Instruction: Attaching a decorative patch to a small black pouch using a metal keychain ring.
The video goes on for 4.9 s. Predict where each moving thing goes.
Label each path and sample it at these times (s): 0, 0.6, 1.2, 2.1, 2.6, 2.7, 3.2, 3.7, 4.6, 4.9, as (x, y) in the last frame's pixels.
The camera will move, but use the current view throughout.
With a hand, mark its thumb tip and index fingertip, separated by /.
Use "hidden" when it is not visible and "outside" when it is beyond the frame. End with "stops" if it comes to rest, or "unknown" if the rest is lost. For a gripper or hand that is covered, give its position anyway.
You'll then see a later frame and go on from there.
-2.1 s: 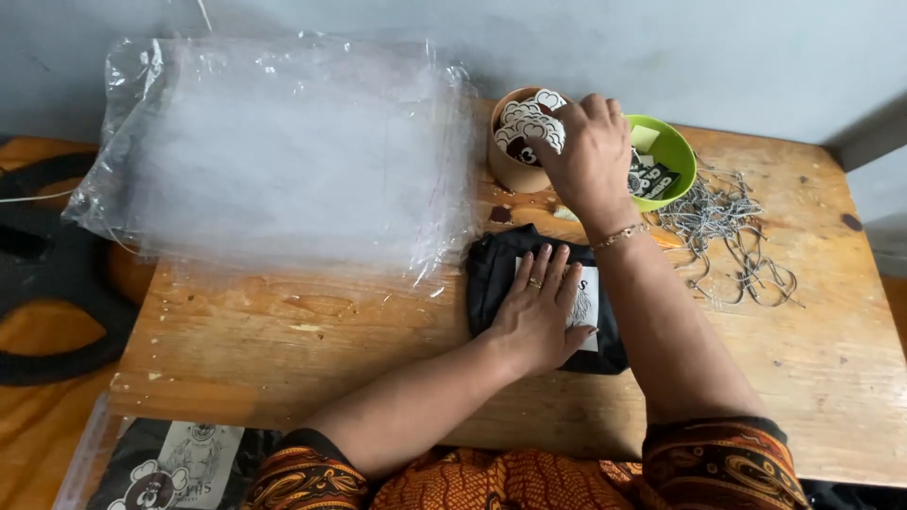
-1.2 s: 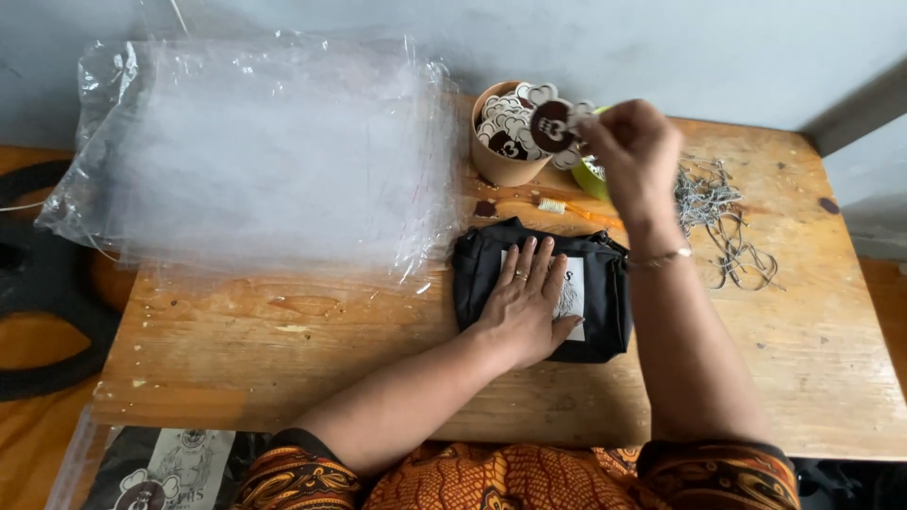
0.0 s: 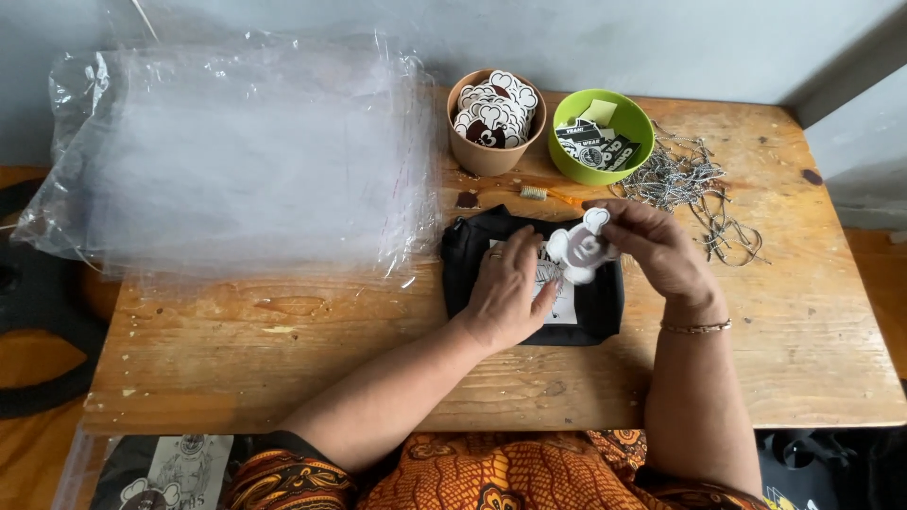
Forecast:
skull-and-crossbones patch: (584, 246) (569, 273) (570, 275) (565, 271) (564, 272) (564, 272) (570, 276) (565, 272) (556, 287) (544, 276)
left hand: (559, 281)/(543, 239) (543, 306)/(540, 279) (558, 260)/(555, 250) (554, 258)/(556, 251) (553, 261)/(558, 252) (553, 262)/(558, 252) (567, 251)/(570, 248) (564, 246)/(565, 245) (566, 262)/(565, 259) (554, 247)/(554, 245)
right hand: (601, 231)/(592, 216) (562, 253)/(559, 241) (555, 253)/(559, 234) (623, 224)/(639, 217) (621, 205)/(626, 208) (619, 207)/(621, 202) (573, 254)/(566, 241) (575, 243)/(574, 243) (667, 189)/(659, 195) (598, 218)/(604, 218)

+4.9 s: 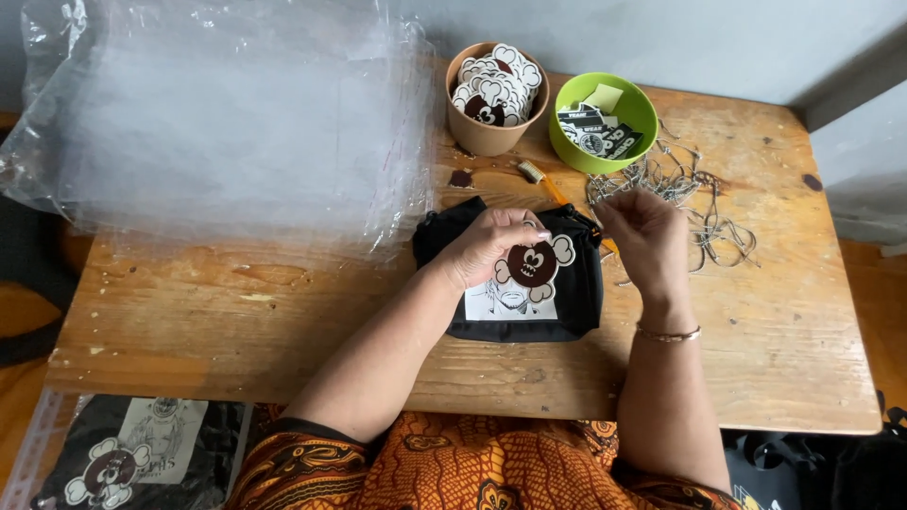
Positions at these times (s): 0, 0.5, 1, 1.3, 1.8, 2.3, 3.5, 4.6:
skull-and-crossbones patch: (531, 262) (533, 266) (534, 265) (537, 266) (536, 267) (530, 263) (550, 254) (550, 239)
small metal keychain: hidden hidden (611, 200) (596, 204) (556, 230) (552, 227) (549, 220) (543, 220)
left hand: (544, 234)/(544, 231) (544, 237)/(545, 234) (546, 239)/(544, 236) (553, 244)/(552, 242) (553, 231)/(549, 241) (551, 222)/(548, 235) (543, 225)/(548, 219) (536, 219)/(549, 212)
right hand: (591, 207)/(598, 208) (593, 217)/(598, 210) (607, 198)/(608, 195) (587, 211)/(587, 213) (557, 238)/(555, 235) (559, 241)/(559, 225) (561, 214)/(561, 213) (549, 227)/(555, 228)

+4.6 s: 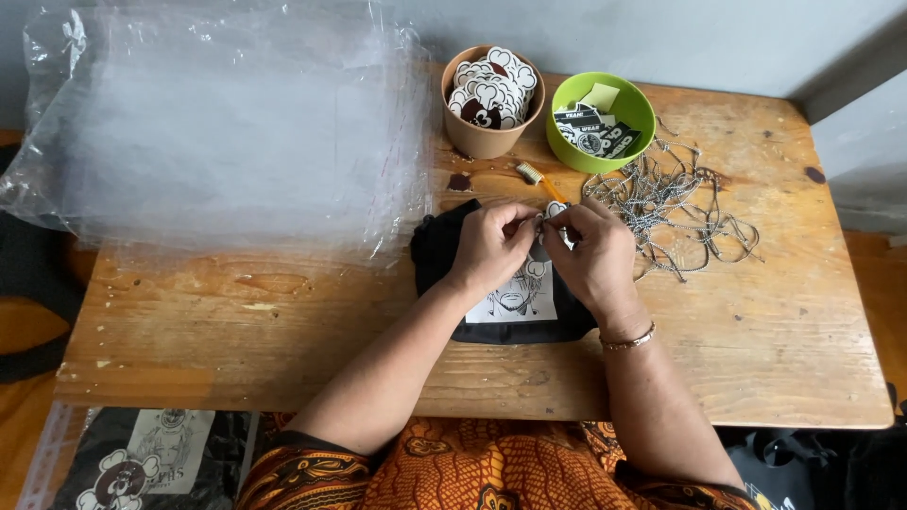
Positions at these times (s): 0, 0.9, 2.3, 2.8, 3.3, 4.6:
skull-and-crossbones patch: (548, 239) (544, 243) (553, 254) (550, 251) (551, 258) (550, 263)
left hand: (534, 220)/(547, 213) (537, 220)/(546, 221) (535, 231)/(536, 169) (534, 225)/(537, 175) (540, 230)/(549, 179) (558, 238)/(562, 234)

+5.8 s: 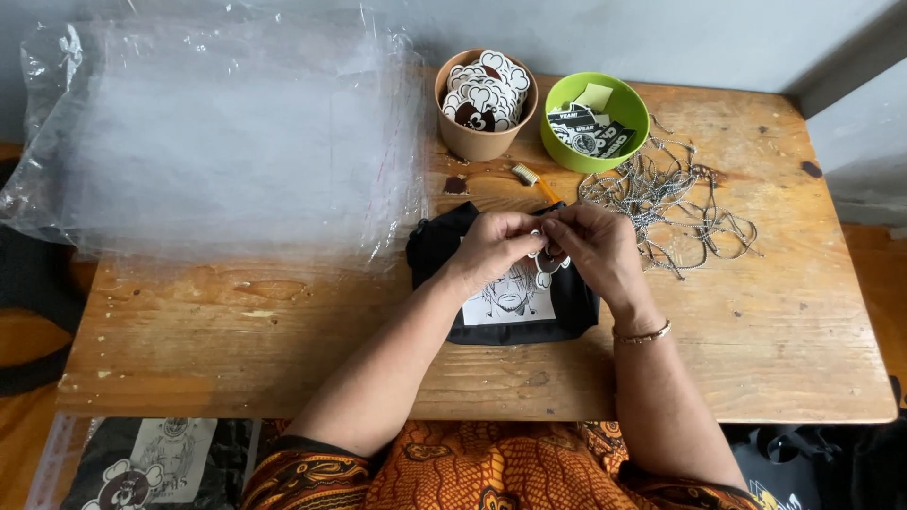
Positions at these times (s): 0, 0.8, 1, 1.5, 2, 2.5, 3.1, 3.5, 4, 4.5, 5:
left hand: (556, 242)/(560, 227) (542, 226)/(544, 217) (539, 222)/(548, 218) (534, 224)/(541, 213) (541, 221)/(551, 212) (539, 228)/(548, 217) (536, 223)/(530, 197) (536, 226)/(541, 216) (532, 223)/(541, 215) (542, 222)/(547, 219) (540, 220)/(545, 218)

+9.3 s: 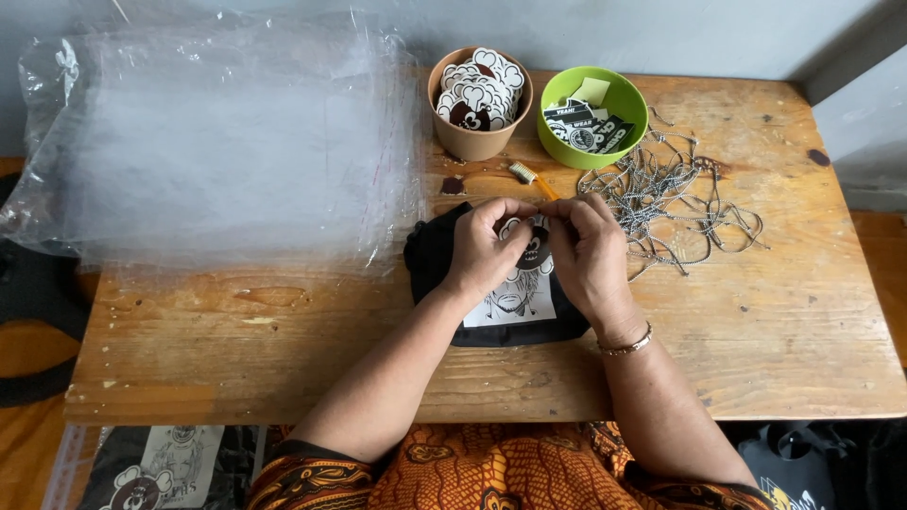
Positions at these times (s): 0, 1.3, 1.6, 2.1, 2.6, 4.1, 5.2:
right hand: (556, 218)/(546, 210) (543, 228)/(545, 223) (545, 228)/(548, 223) (549, 226)/(552, 225) (550, 227)/(554, 223) (552, 226)/(553, 222) (546, 236)/(548, 224)

